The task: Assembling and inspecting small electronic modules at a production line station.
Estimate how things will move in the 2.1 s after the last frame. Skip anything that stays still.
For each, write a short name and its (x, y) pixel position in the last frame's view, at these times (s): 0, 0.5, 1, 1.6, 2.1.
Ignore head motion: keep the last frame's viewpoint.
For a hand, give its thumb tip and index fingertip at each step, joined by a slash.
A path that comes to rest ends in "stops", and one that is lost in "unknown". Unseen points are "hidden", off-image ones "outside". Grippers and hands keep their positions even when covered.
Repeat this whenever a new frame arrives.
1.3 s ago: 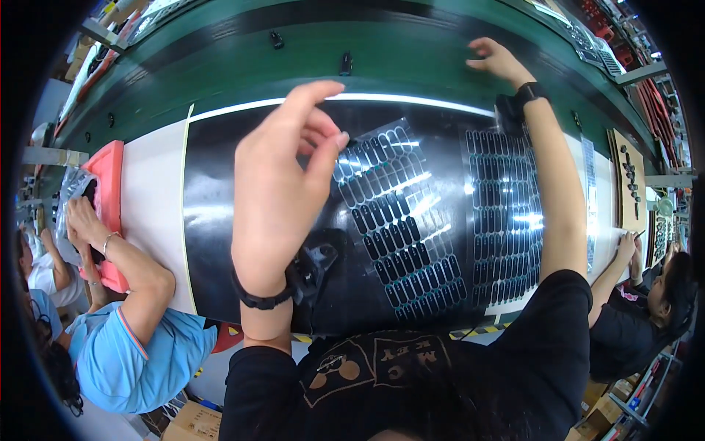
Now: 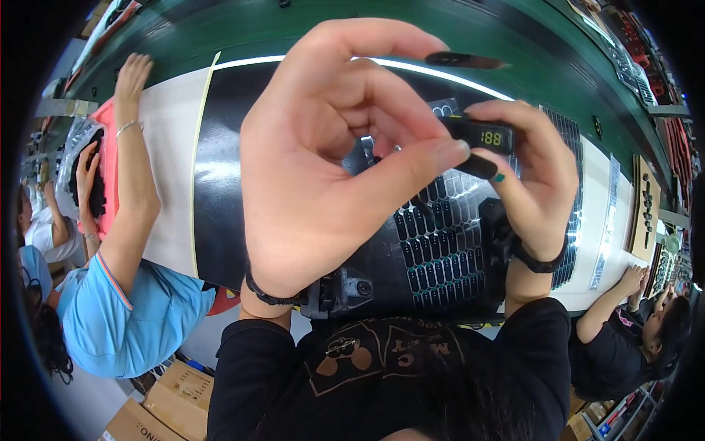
small black display module: (480, 136) (489, 154) (486, 159) (485, 154) (465, 65)
black oval film sticker: (463, 60) (473, 63) (472, 88) (456, 68) hidden
black oval film sticker: (474, 165) (494, 167) (491, 169) (493, 160) (465, 65)
left hand: (443, 153)/(419, 35) (448, 146)/(410, 38) (448, 151)/(428, 51) (436, 136)/(424, 43) (421, 86)/(400, 13)
right hand: (469, 159)/(474, 115) (475, 185)/(496, 132) (474, 187)/(494, 135) (475, 179)/(490, 122) (477, 74)/(460, 50)

